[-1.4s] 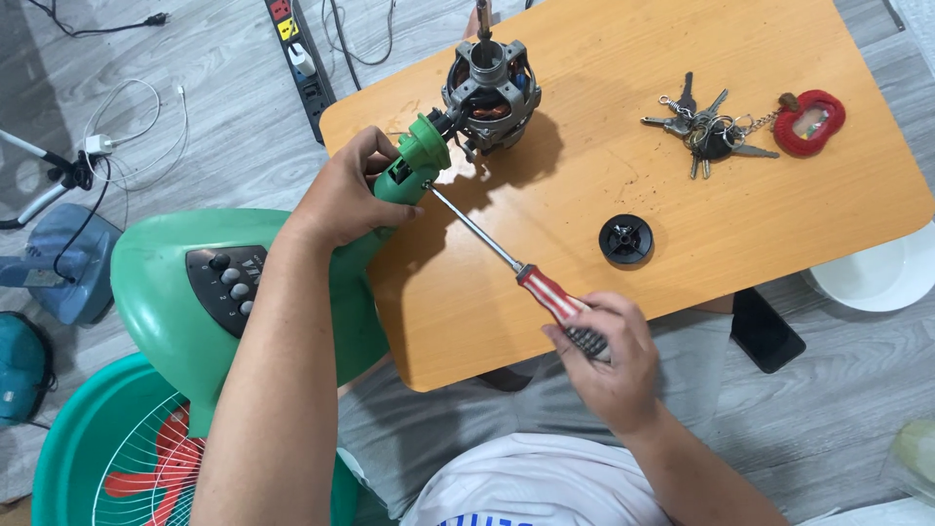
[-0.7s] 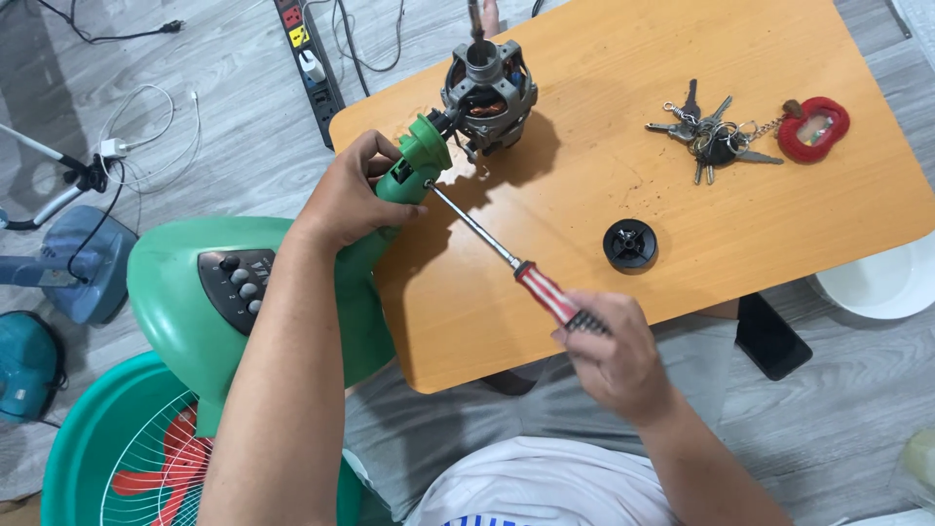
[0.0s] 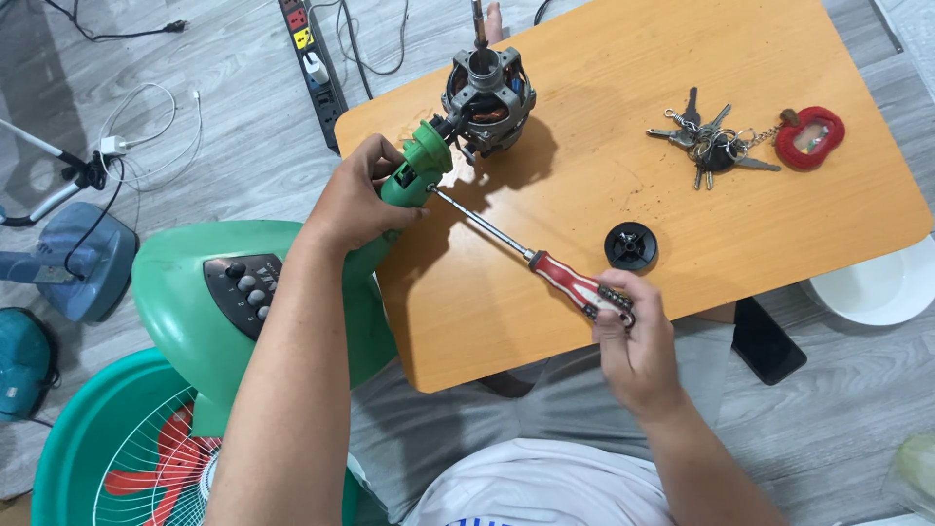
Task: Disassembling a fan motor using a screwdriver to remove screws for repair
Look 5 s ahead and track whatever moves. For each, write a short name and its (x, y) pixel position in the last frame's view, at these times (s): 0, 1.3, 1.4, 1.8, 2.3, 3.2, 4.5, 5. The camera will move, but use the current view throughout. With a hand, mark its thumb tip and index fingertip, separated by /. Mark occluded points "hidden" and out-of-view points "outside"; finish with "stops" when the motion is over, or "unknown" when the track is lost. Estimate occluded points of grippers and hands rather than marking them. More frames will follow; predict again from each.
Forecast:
green table fan with exposed motor: (403, 190) (404, 192) (405, 192) (403, 199) (399, 200) (397, 199) (393, 248) (245, 298)
screwdriver with stars-and-stripes handle: (535, 260) (534, 268) (538, 264) (532, 275) (527, 279) (529, 275) (565, 341) (588, 379)
left hand: (419, 215)/(402, 165) (420, 217)/(404, 166) (420, 218)/(404, 167) (419, 225)/(404, 171) (408, 232)/(400, 175) (412, 227)/(398, 177) (402, 269)/(389, 192) (376, 298)/(353, 254)
right hand: (604, 313)/(605, 282) (576, 320)/(586, 320) (584, 313)/(603, 293) (573, 326)/(590, 313) (565, 331)/(583, 325) (570, 324)/(586, 295) (594, 390)/(607, 358) (586, 409)/(598, 366)

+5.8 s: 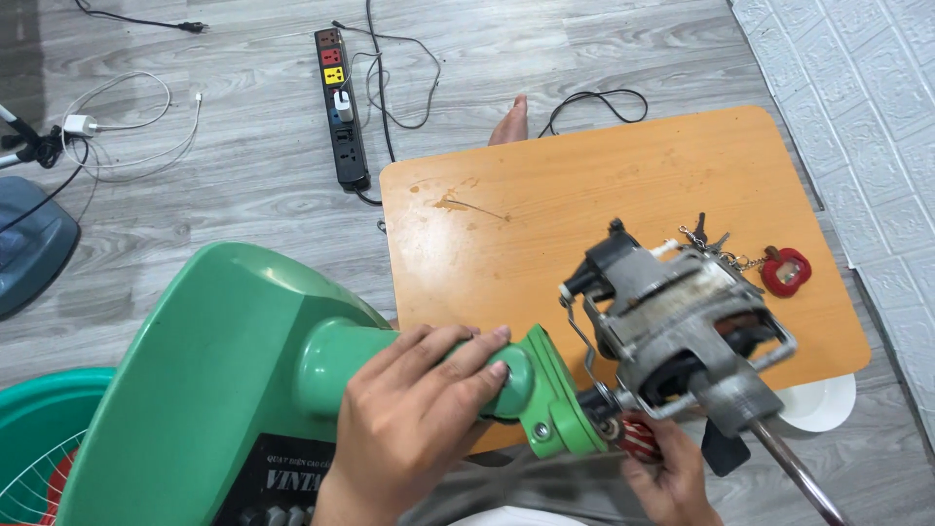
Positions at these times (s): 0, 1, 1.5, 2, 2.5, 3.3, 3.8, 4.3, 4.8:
green table fan with exposed motor: (351, 368) (468, 320) (390, 323) (278, 509) hidden hidden (426, 251) (492, 215) (512, 206)
screwdriver with stars-and-stripes handle: (617, 430) (599, 378) (573, 359) (592, 363) stops
left hand: (497, 391)/(497, 368) (475, 360)/(466, 311) (490, 335)/(489, 301) (486, 355)/(451, 274) (28, 397)/(44, 308) (95, 414)/(103, 422) (177, 459)/(201, 477) (217, 430)/(235, 445) (256, 408)/(273, 417)
right hand: (619, 458)/(628, 418) (614, 411)/(630, 383) (576, 405)/(609, 360) (512, 386)/(529, 184) (140, 510)/(38, 376) (133, 356)/(22, 218) (431, 92)/(464, 1) (509, 38)/outside (515, 27)/outside

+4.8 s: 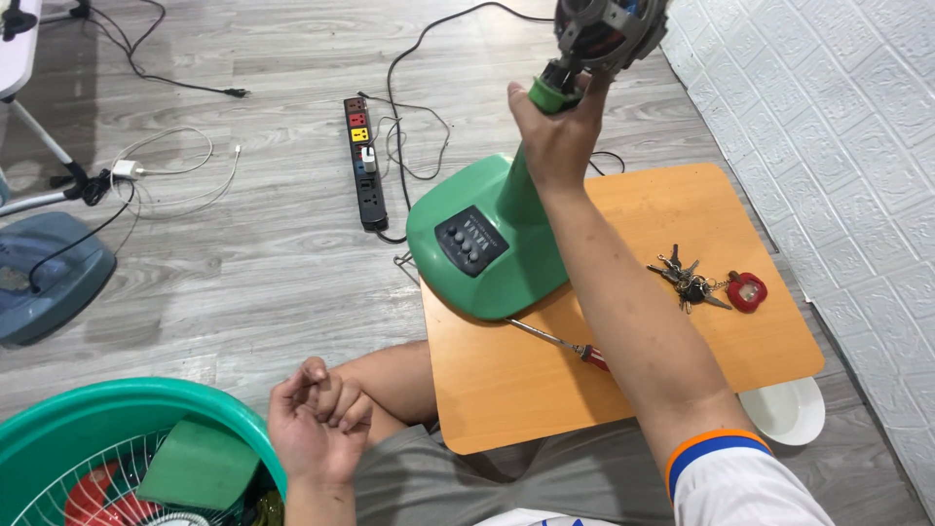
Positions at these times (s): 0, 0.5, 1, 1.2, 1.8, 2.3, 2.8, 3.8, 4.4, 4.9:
green table fan with exposed motor: (520, 193) (525, 182) (556, 155) (556, 155) (556, 155) (556, 155) (551, 181) (404, 297) (418, 325) (454, 314)
screwdriver with stars-and-stripes handle: (586, 352) (586, 352) (586, 352) (586, 352) (586, 352) (586, 352) (577, 353) (587, 381) (547, 364) (561, 359)
left hand: (299, 370)/(316, 374) (462, 248)/(477, 255) (465, 205)/(487, 207) (451, 208)/(481, 210) (468, 203)/(503, 203) (490, 222)/(495, 217) (543, 175)/(534, 136) (366, 271)/(339, 204) (436, 308)/(435, 278) (461, 300)/(453, 278)
right hand: (519, 85)/(581, 44) (507, 121)/(575, 67) (515, 182)/(555, 151) (482, 249)/(472, 228) (512, 268)/(510, 247) (609, 298)/(613, 280) (622, 402)/(642, 365) (642, 401)/(646, 391) (584, 397)/(606, 396) (595, 396)/(614, 398)

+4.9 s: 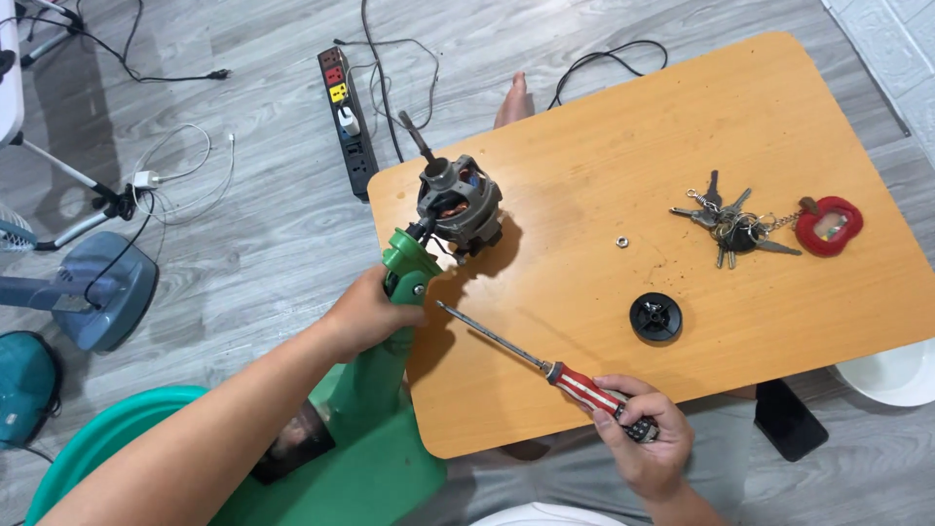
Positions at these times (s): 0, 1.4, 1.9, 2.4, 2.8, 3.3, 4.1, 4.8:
green table fan with exposed motor: (380, 365) (361, 372) (359, 373) (359, 370) (359, 371) (361, 372) (364, 372) (363, 379)
screwdriver with stars-and-stripes handle: (555, 373) (470, 363) (465, 350) (468, 346) (455, 346) (467, 347) (471, 353) (464, 374)
left hand: (421, 319)/(417, 287) (420, 314)/(422, 265) (422, 315)/(426, 268) (420, 312)/(424, 266) stops
right hand: (599, 419)/(624, 422) (584, 415)/(589, 374) (596, 402)/(613, 360) (594, 406)/(599, 390) (585, 397)/(600, 360) (577, 392)/(598, 347) (578, 404)/(578, 382) (585, 421)/(590, 402)

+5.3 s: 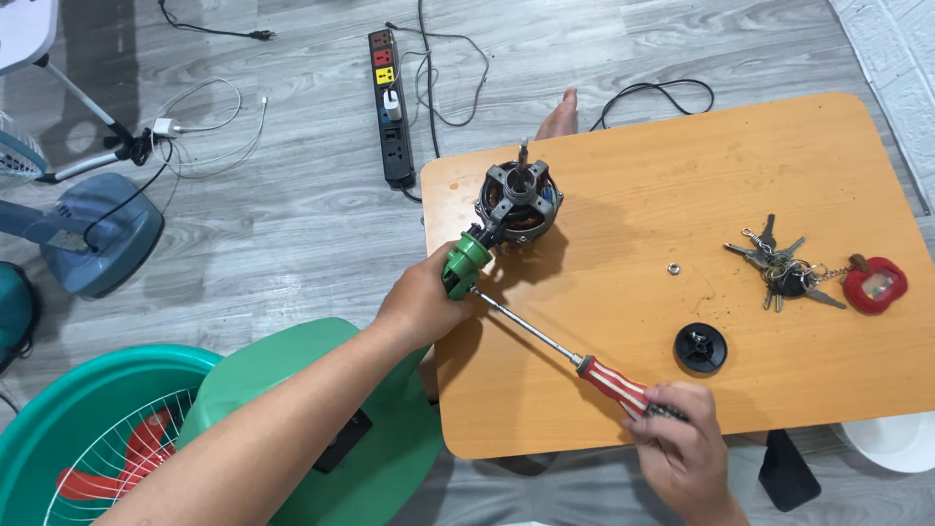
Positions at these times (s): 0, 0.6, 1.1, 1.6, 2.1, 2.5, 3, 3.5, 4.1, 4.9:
screwdriver with stars-and-stripes handle: (586, 365) (586, 362) (584, 363) (586, 363) (574, 375) (586, 361) (572, 372) (581, 359) (586, 357) (594, 338)
right hand: (627, 421)/(649, 409) (633, 434)/(650, 433) (630, 436)/(637, 432) (625, 426)/(635, 423) (622, 394)/(610, 377) (601, 401)/(612, 378) (591, 412)/(588, 368) (598, 397)/(621, 363) (613, 406)/(610, 391) (588, 374)/(594, 360)

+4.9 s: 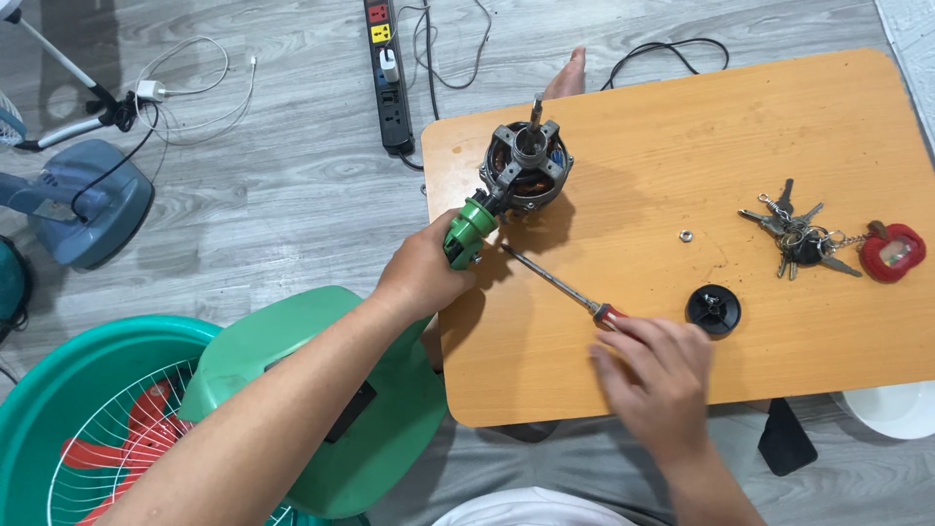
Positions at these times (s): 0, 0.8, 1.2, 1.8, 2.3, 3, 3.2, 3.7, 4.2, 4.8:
screwdriver with stars-and-stripes handle: (602, 313) (595, 311) (595, 311) (600, 311) (571, 346) (582, 346) (582, 348) (575, 352) (575, 348) (570, 357)
right hand: (594, 349)/(600, 335) (470, 263)/(483, 286) (479, 269)/(482, 266) (639, 365)/(657, 325) (610, 395)/(619, 365) (623, 396)/(636, 367) (621, 395)/(634, 368) (634, 389)/(629, 353) (606, 403)/(639, 369) (610, 413)/(619, 409)

